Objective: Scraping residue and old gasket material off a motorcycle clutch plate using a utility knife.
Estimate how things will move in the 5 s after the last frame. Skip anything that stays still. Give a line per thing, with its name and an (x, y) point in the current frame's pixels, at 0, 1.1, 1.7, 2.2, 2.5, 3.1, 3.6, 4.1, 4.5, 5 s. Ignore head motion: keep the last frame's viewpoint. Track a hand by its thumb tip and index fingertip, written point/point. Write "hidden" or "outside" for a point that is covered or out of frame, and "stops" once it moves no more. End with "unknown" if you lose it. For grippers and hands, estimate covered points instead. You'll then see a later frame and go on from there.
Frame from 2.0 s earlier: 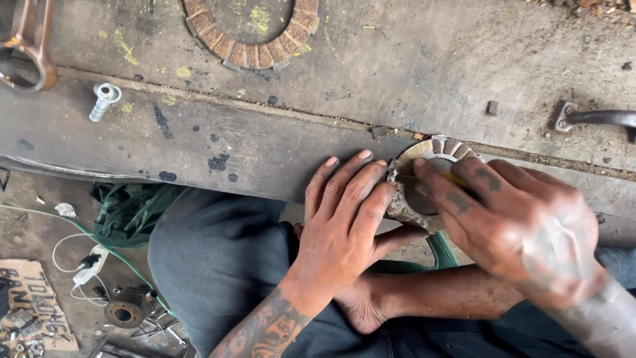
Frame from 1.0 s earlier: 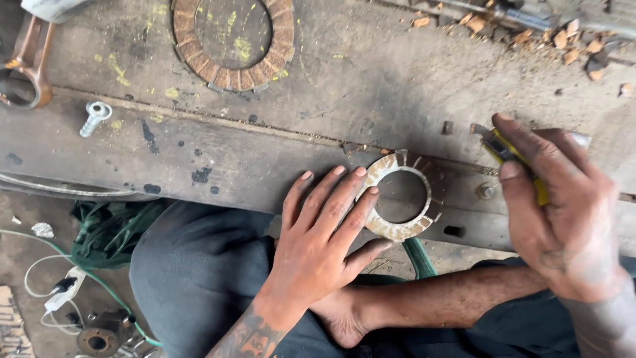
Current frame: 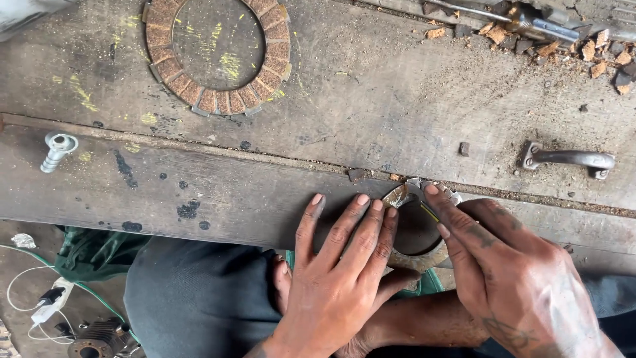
yellow utility knife: (433, 214) (437, 213) (442, 222) (446, 228) (444, 228) (437, 217) stops
left hand: (422, 270)/(391, 213) (418, 275)/(390, 231) (415, 273)/(392, 231) (410, 265)/(400, 215) (416, 261)/(407, 211) (421, 261)/(403, 199) (420, 261)/(404, 199) (418, 255)/(405, 195) (426, 255)/(405, 200) (425, 254)/(402, 199)
right hand: (450, 235)/(431, 185) (460, 236)/(428, 195) (441, 249)/(426, 203) (456, 247)/(431, 221) (445, 269)/(429, 219) (443, 248)/(423, 205) (440, 250)/(424, 203) (440, 247)/(425, 200) (443, 254)/(425, 203) (443, 252)/(422, 204)

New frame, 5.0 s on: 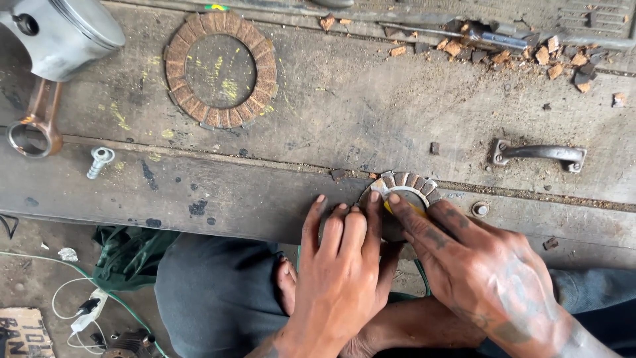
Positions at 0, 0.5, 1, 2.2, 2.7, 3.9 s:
right hand: (420, 243)/(396, 198) (416, 241)/(394, 200) (417, 249)/(395, 216) (415, 233)/(396, 192) (417, 236)/(397, 194) (416, 240)/(393, 198)

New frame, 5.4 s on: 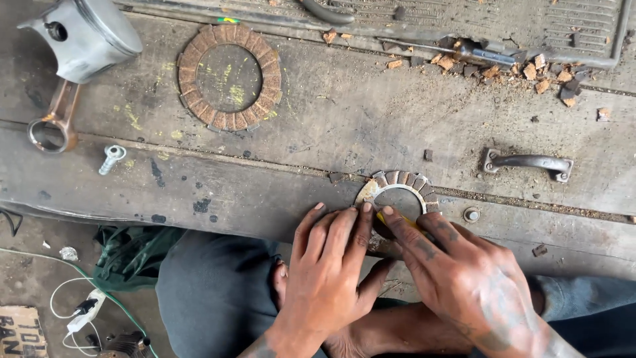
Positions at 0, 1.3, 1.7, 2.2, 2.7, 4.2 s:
yellow utility knife: (401, 221) (413, 210) (414, 206) (407, 201) (418, 205) (402, 205)
left hand: (392, 261)/(368, 206) (401, 250)/(387, 199) (402, 251)/(388, 198) (402, 251)/(384, 194) (402, 251)/(380, 201) (406, 244)/(381, 193)
right hand: (403, 245)/(388, 209) (423, 231)/(412, 198) (426, 225)/(414, 196) (424, 219)/(410, 188) (436, 227)/(415, 191) (418, 228)/(408, 195)

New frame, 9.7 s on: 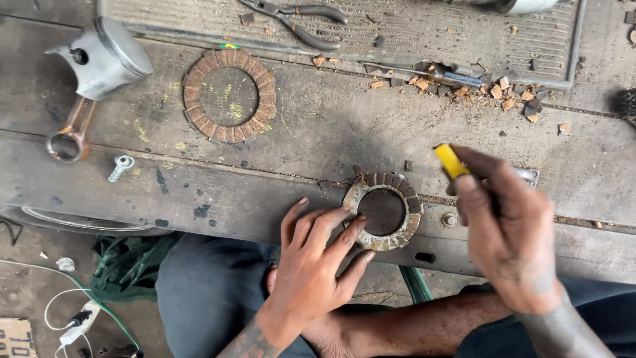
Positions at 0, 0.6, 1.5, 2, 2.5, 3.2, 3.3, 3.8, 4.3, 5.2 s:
partly scraped metal clutch plate: (382, 211) (387, 226) (364, 212) (424, 272) (374, 245) (384, 265) (383, 263) (381, 241) (381, 251) (387, 249)
yellow utility knife: (454, 166) (523, 213) outside outside outside (417, 274) (413, 268) (417, 249) (413, 248) (405, 243)
left hand: (373, 251)/(365, 221) (363, 228)/(354, 206) (344, 209)/(327, 198) (388, 285)/(400, 263) (357, 273)/(332, 241) (369, 310)/(358, 273) (376, 322)/(379, 289) (369, 295)/(385, 281) (358, 285)/(379, 287) (385, 283)/(377, 234)
right hand: (464, 183)/(456, 152) (531, 231)/(522, 190) outside outside outside (424, 290)/(408, 257) (421, 285)/(408, 249) (420, 264)/(414, 226) (418, 263)/(411, 226) (414, 261)/(410, 230)

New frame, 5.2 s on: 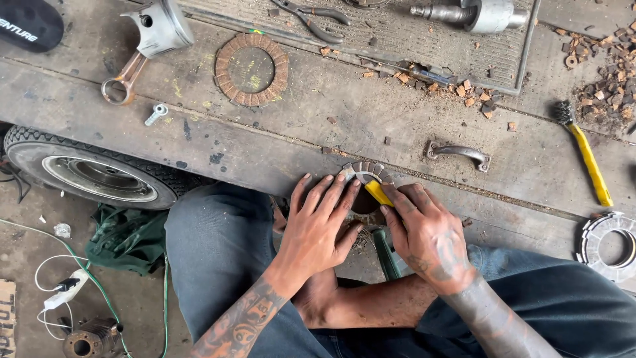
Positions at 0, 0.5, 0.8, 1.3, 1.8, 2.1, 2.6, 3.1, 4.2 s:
partly scraped metal clutch plate: (365, 193) (366, 189) (368, 186) (368, 179) (366, 176) (367, 179) (371, 181) (368, 174) (366, 177)
yellow utility knife: (380, 194) (372, 190) (371, 189) (371, 190) (369, 185) (368, 178) (381, 177) (373, 180) (366, 172)
left hand: (361, 224)/(358, 182) (366, 225)/(357, 178) (367, 221)/(358, 176) (369, 217)/(358, 174) (366, 211)/(356, 171) (366, 211)/(358, 165) (371, 220)/(365, 172) (373, 210)/(359, 169) (369, 213)/(354, 161)
right hand: (385, 209)/(385, 184) (380, 208)/(377, 181) (380, 210)/(377, 180) (381, 211)/(377, 181) (377, 203)/(375, 176) (377, 193)/(375, 172) (388, 196)/(388, 170) (381, 198)/(378, 170) (374, 187)/(371, 164)

